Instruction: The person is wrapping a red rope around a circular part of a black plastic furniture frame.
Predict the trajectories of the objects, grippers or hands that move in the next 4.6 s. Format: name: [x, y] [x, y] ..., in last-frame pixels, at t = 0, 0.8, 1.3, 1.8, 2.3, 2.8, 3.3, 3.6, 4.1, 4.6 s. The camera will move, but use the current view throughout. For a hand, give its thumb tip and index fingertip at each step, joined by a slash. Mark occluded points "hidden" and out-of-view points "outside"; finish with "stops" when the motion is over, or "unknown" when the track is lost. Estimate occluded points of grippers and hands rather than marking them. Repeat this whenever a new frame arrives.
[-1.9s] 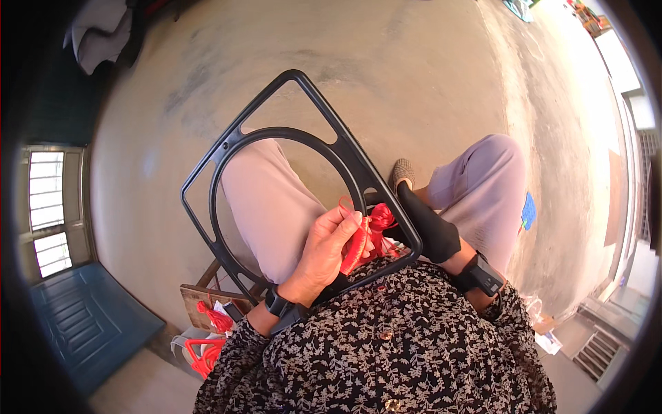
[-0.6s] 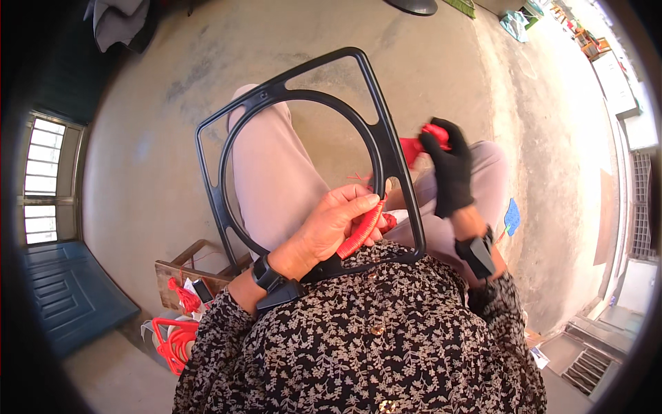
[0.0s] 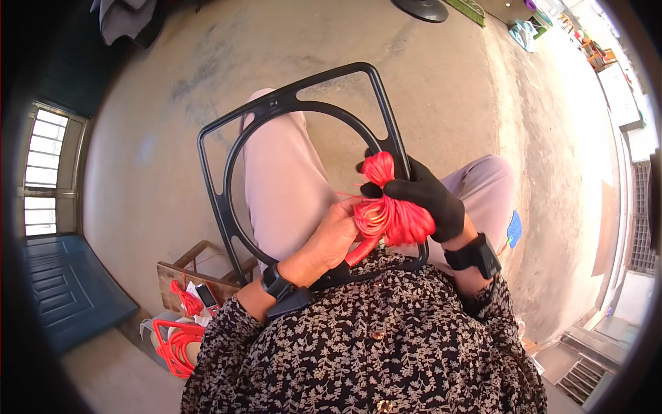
black plastic furniture frame: [306, 183] [302, 186] [321, 183] [312, 185] [309, 184] [309, 182] [315, 183] [305, 184] [308, 183] [311, 181]
red rope bundle: [391, 207] [470, 224] [373, 166] [398, 209] [399, 238] [456, 208] [403, 203] [392, 209] [400, 217] [461, 219]
left hand: [377, 211]/[385, 207] [370, 198]/[378, 208] [385, 210]/[388, 218] [382, 209]/[387, 202] [382, 202]/[385, 212] [378, 200]/[383, 208] [385, 211]/[394, 209] [377, 205]/[382, 200] [379, 201]/[382, 211] [380, 194]/[385, 203]
right hand: [396, 180]/[374, 157] [483, 197]/[465, 195] [408, 157]/[401, 145] [403, 181]/[377, 161] [405, 238]/[396, 223] [467, 189]/[467, 180] [422, 146]/[370, 157] [398, 213]/[391, 196] [393, 226]/[392, 207] [470, 212]/[459, 199]

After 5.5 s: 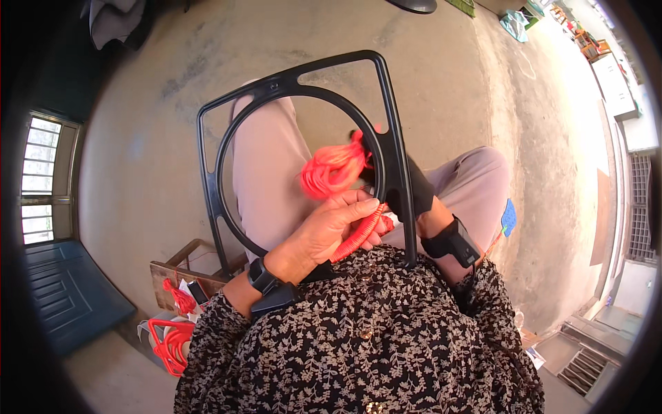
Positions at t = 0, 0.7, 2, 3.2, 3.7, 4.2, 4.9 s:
black plastic furniture frame: [300, 175] [290, 176] stops
red rope bundle: [335, 169] [379, 220] [507, 206] [385, 215] [415, 211] [461, 190] [376, 198]
left hand: [370, 200]/[379, 208] [367, 194]/[369, 203] [362, 185]/[371, 196] [363, 185]/[371, 188] [364, 186]/[370, 196] [359, 182]/[364, 191] [361, 186]/[369, 188]
right hand: [388, 139]/[375, 133] [387, 206]/[384, 197] [523, 175]/[503, 166] [385, 195]/[379, 182] [436, 173]/[409, 175] [471, 153]/[458, 150] [375, 164]/[365, 153]

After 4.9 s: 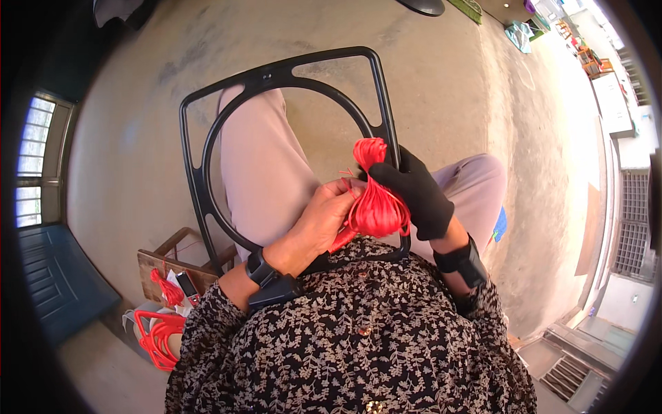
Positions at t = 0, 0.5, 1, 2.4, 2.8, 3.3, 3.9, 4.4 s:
red rope bundle: [375, 197] [374, 223] [502, 211] [365, 199] [380, 206] [382, 224] [448, 185] [363, 189]
left hand: [360, 183]/[368, 186] [364, 181]/[368, 192] [364, 180]/[373, 196] [368, 197]/[381, 205] [361, 190]/[369, 191] [364, 189]/[367, 198] [361, 183]/[363, 192] [361, 192]/[371, 192]
right hand: [378, 163]/[367, 151] [382, 213]/[374, 194] [510, 182]/[494, 171] [375, 157]/[358, 150] [379, 174]/[367, 161] [384, 214]/[372, 200] [469, 164]/[455, 156] [378, 147]/[364, 136]

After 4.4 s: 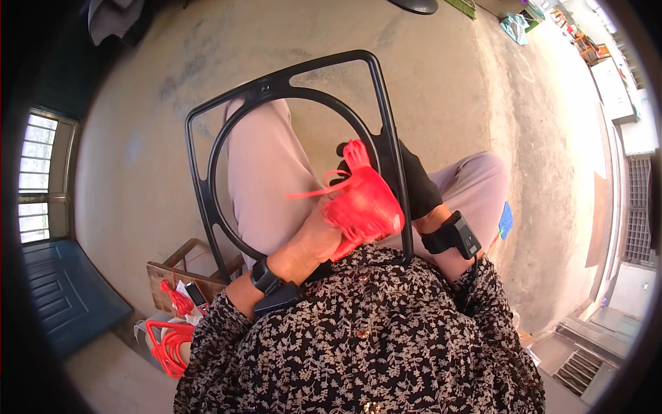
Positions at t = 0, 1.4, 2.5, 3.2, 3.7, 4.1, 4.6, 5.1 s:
black plastic furniture frame: [294, 175] [286, 177] [274, 181] [293, 176] [283, 176] [281, 176] [282, 177] [292, 175]
red rope bundle: [362, 195] [383, 232] [516, 186] [366, 206] [377, 239] [427, 209] [512, 207] [414, 135]
left hand: [360, 197]/[370, 197] [359, 189]/[362, 198] [339, 185]/[348, 193] [355, 197]/[367, 197] [359, 190]/[362, 196] [355, 188]/[361, 196] [351, 186]/[362, 194] [363, 190]/[370, 200]
right hand: [374, 152]/[361, 142] [384, 211]/[373, 204] [531, 166]/[515, 161] [374, 150]/[346, 148] [374, 218]/[370, 204] [434, 177]/[415, 177] [527, 175]/[507, 168] [412, 138]/[413, 126]

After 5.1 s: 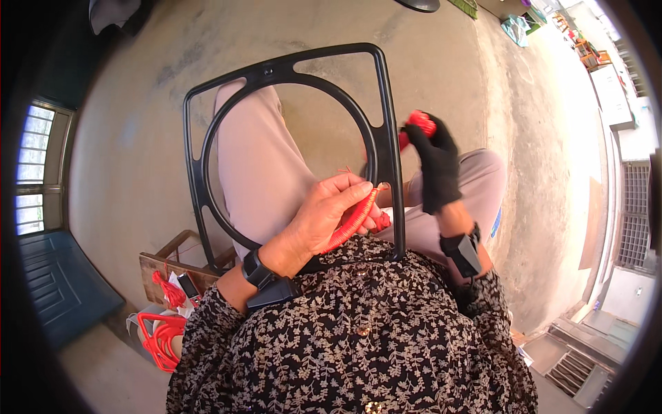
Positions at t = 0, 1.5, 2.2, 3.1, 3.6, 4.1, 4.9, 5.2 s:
red rope bundle: [415, 128] [426, 188] [459, 191] [408, 204] [420, 195] [400, 214] stops
right hand: [414, 131]/[414, 119] [451, 156]/[431, 166] [483, 162]/[460, 163] [412, 179]/[400, 174] [431, 166]/[410, 173] [391, 186]/[375, 182] [389, 183]/[374, 182] [391, 179]/[374, 180]

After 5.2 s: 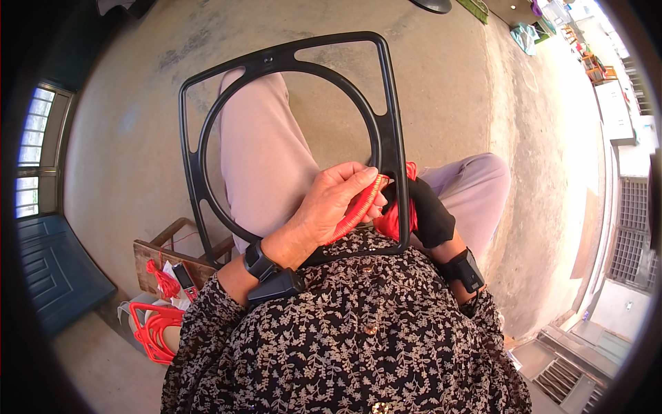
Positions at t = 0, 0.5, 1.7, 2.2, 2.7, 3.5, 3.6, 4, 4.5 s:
red rope bundle: [403, 210] [396, 210] [391, 211] stops
right hand: [399, 178]/[381, 177] [403, 176]/[382, 177] [412, 168]/[383, 176] [399, 179]/[379, 178] [396, 184]/[377, 179] [396, 189]/[378, 184] [394, 191]/[378, 184] [398, 185]/[380, 188] [398, 182]/[379, 186]

